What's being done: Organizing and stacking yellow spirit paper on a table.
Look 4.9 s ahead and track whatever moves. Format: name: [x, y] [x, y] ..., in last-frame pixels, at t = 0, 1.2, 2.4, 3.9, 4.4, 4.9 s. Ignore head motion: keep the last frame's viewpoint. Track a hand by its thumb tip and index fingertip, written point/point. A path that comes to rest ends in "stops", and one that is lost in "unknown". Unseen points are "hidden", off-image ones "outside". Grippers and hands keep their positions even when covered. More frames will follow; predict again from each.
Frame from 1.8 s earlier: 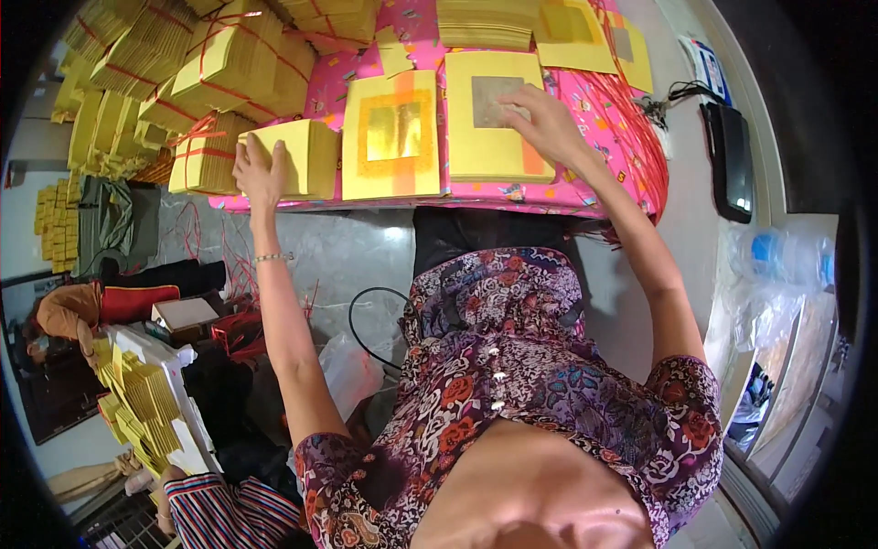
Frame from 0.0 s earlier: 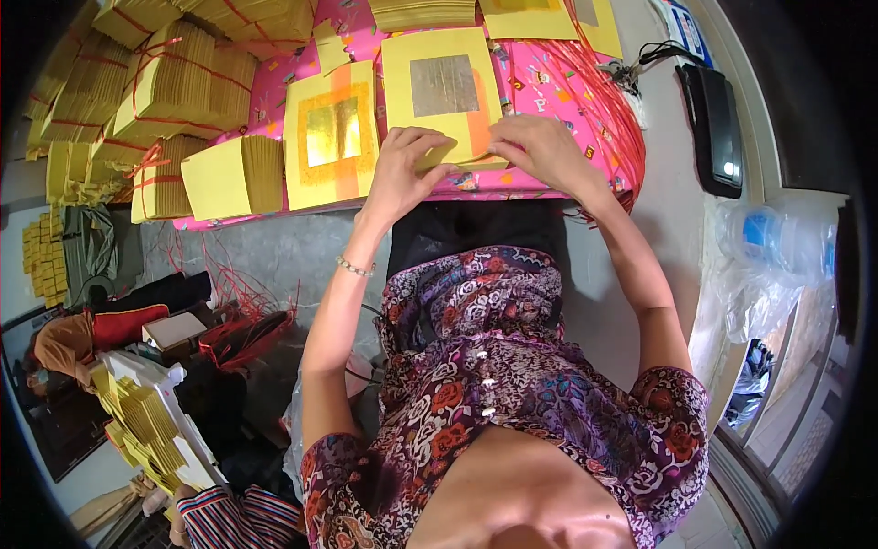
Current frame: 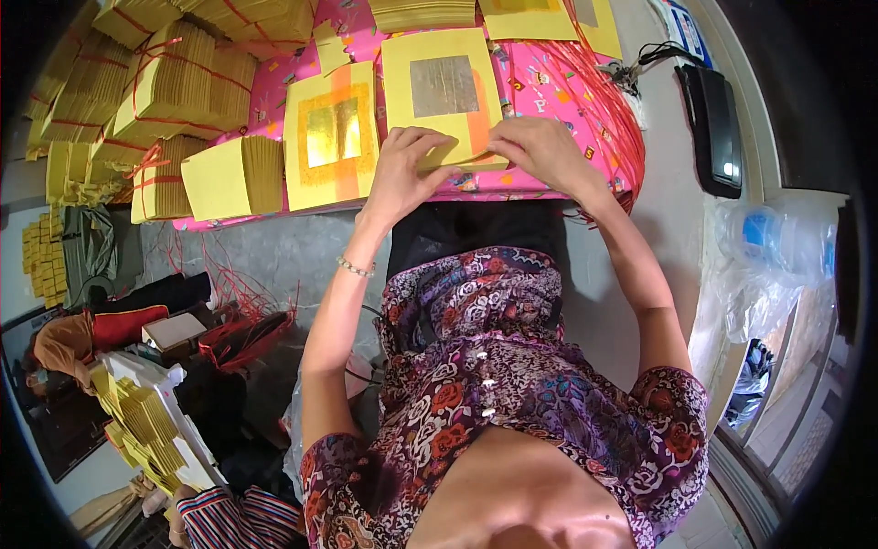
bunch of yellow spirit paper with silver foil: [442, 93] [440, 100] [439, 133] [462, 149] [457, 159] [452, 171]
left hand: [453, 168]/[449, 141] [371, 130]/[360, 116] [422, 120]/[413, 102] [450, 148]/[427, 100] [440, 155]/[419, 108] [436, 158]/[426, 119]
right hand: [496, 146]/[501, 139] [523, 74]/[511, 57] [478, 113]/[468, 93] [480, 163]/[490, 98] [488, 132]/[475, 115] [497, 110]/[489, 124]

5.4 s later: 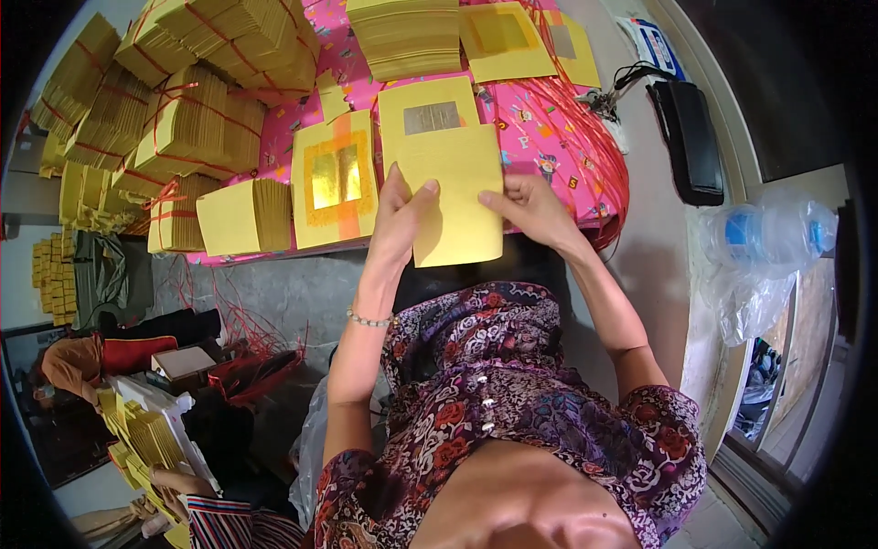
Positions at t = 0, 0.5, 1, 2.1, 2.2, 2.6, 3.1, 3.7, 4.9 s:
bunch of yellow spirit paper with silver foil: [451, 194] [450, 191] [465, 206] [520, 158] [502, 150] stops
bunch of yellow spirit paper with silver foil: [431, 115] [431, 115] [431, 115] [431, 115] [431, 115] [414, 150] [409, 150] [403, 146] [417, 184]
left hand: [438, 183]/[430, 152] [429, 180]/[419, 149] [440, 194]/[431, 161] [440, 210]/[439, 184] [439, 209]/[439, 183] [436, 210]/[434, 190] [437, 208]/[433, 192] [435, 199]/[435, 180] [414, 174]/[420, 149]
right hand: [486, 192]/[478, 194] [481, 219]/[475, 221] [496, 187]/[488, 198] [541, 157]/[552, 140] [517, 176]/[524, 150] [487, 204]/[484, 182] [483, 194]/[486, 187] [473, 178]/[478, 171] [455, 138]/[432, 127]

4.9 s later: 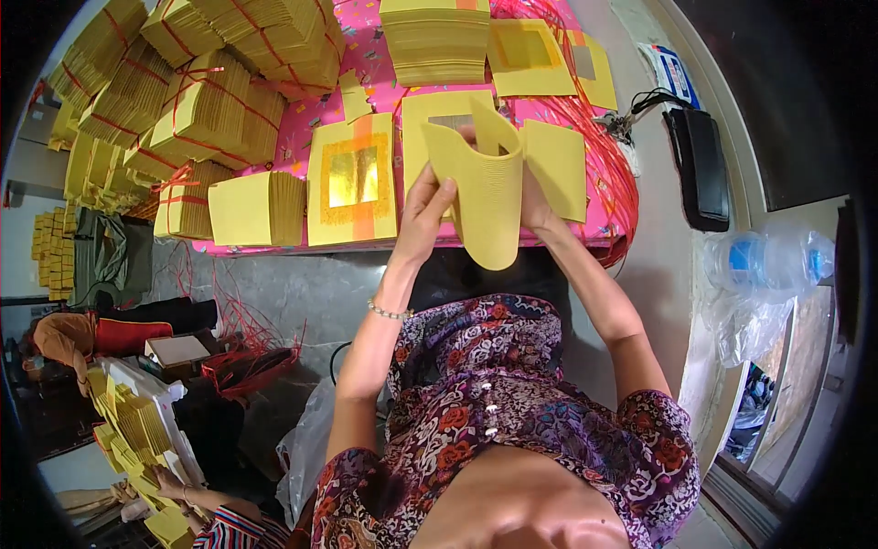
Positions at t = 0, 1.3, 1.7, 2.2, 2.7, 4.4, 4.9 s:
bunch of yellow spirit paper with silver foil: [483, 185] [481, 176] [479, 176] [476, 159] [461, 176] [482, 182] [494, 197]
left hand: [451, 178]/[458, 154] [464, 158]/[464, 136] [462, 160]/[463, 140] [455, 167]/[454, 139] [456, 175]/[453, 151] [457, 166]/[458, 143] [466, 180]/[472, 159]
right hand: [494, 147]/[470, 133] [496, 175]/[491, 152] [494, 172]/[490, 154] [487, 183]/[496, 139] [483, 180]/[470, 138] [511, 152]/[499, 150] [531, 153]/[518, 160]

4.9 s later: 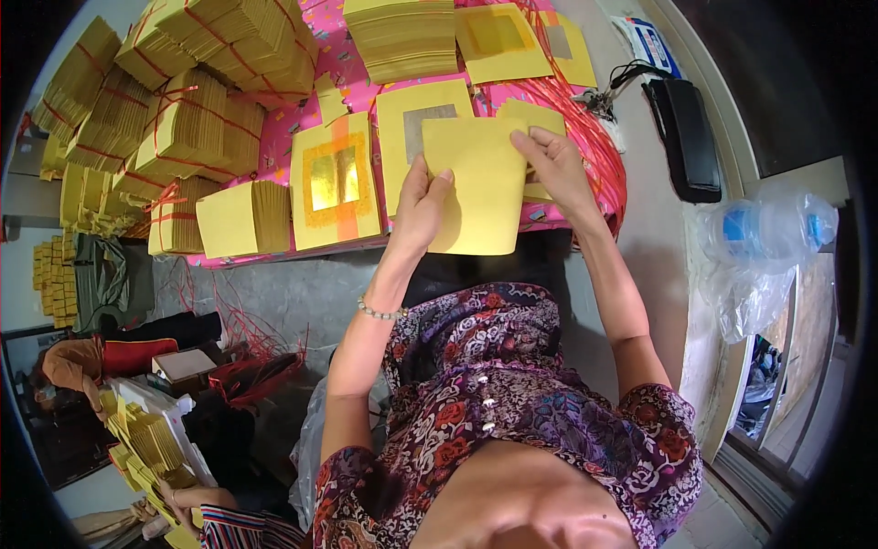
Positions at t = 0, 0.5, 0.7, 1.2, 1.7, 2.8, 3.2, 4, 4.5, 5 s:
bunch of yellow spirit paper with silver foil: [475, 184] [488, 169] [497, 156] [530, 133] [554, 148] [542, 153] [535, 154] [514, 142] stops
left hand: [450, 170]/[455, 148] [457, 152]/[459, 130] [462, 138]/[465, 123] [488, 114]/[491, 103] [525, 135]/[507, 132] [514, 145]/[497, 136] [515, 146]/[498, 114] [438, 211]/[435, 188] [434, 204]/[435, 196] unknown
right hand: [513, 137]/[502, 145] [506, 176]/[501, 182] [513, 177]/[510, 185] [545, 173]/[536, 176] [572, 173]/[572, 176] [555, 162]/[571, 140] [536, 167]/[549, 132] [499, 193]/[490, 164] [487, 194]/[488, 185] [487, 190]/[488, 184]

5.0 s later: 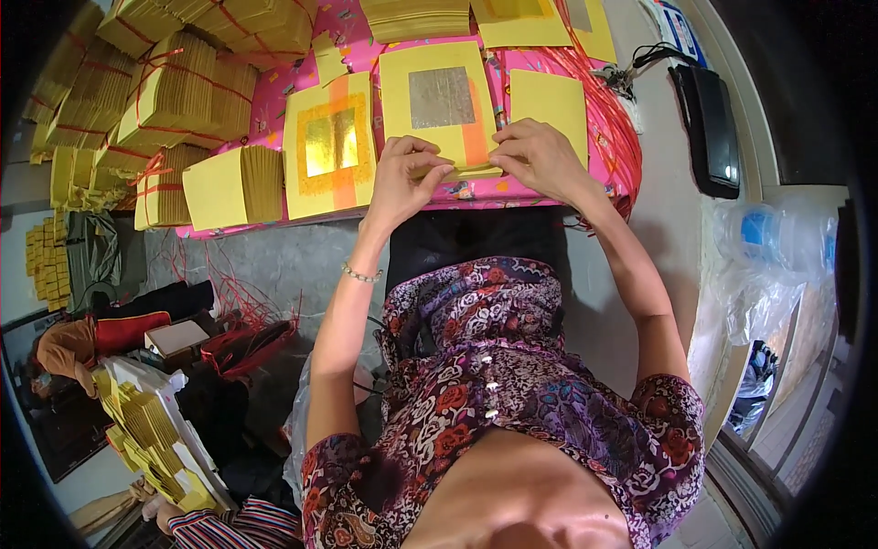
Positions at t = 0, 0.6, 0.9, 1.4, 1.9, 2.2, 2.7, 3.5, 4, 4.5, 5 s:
bunch of yellow spirit paper with silver foil: [440, 107] [441, 103] [447, 88] [457, 115] [461, 136] [464, 128] [465, 129] [479, 139] [476, 150] [475, 140] [488, 131]
right hand: [502, 161]/[503, 155] [496, 150]/[501, 143] [476, 129]/[490, 74] [468, 169]/[477, 85] [473, 154]/[473, 109] [476, 135]/[474, 107] [479, 136]/[472, 112] [496, 137]/[489, 117] [513, 110]/[502, 105] [506, 128]/[495, 135] [510, 139]/[509, 156]

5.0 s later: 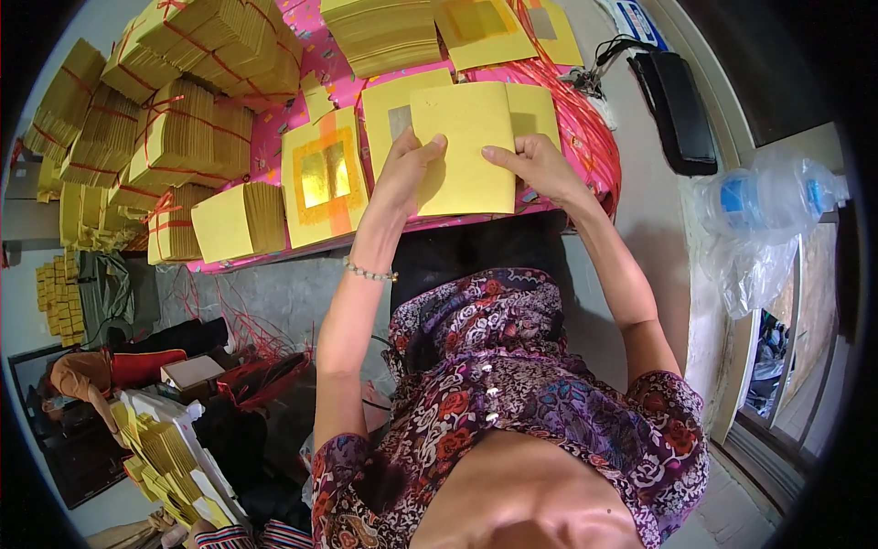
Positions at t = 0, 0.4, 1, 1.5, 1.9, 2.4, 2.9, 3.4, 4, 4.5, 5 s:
bunch of yellow spirit paper with silver foil: [464, 150] [464, 147] [504, 168] [530, 123] [525, 133] [527, 134] [516, 129] stops
left hand: [443, 136]/[445, 118] [443, 138]/[441, 120] [483, 154]/[483, 131] [513, 107]/[503, 105] [508, 123]/[489, 117] [511, 126]/[486, 116] [485, 132]/[467, 111] [440, 199]/[435, 178] [434, 191]/[434, 184] stops
right hand: [485, 154]/[489, 171] [492, 194]/[487, 198] [541, 161]/[535, 175] [551, 112]/[552, 123] [544, 124]/[552, 126] [542, 125]/[558, 108] unknown

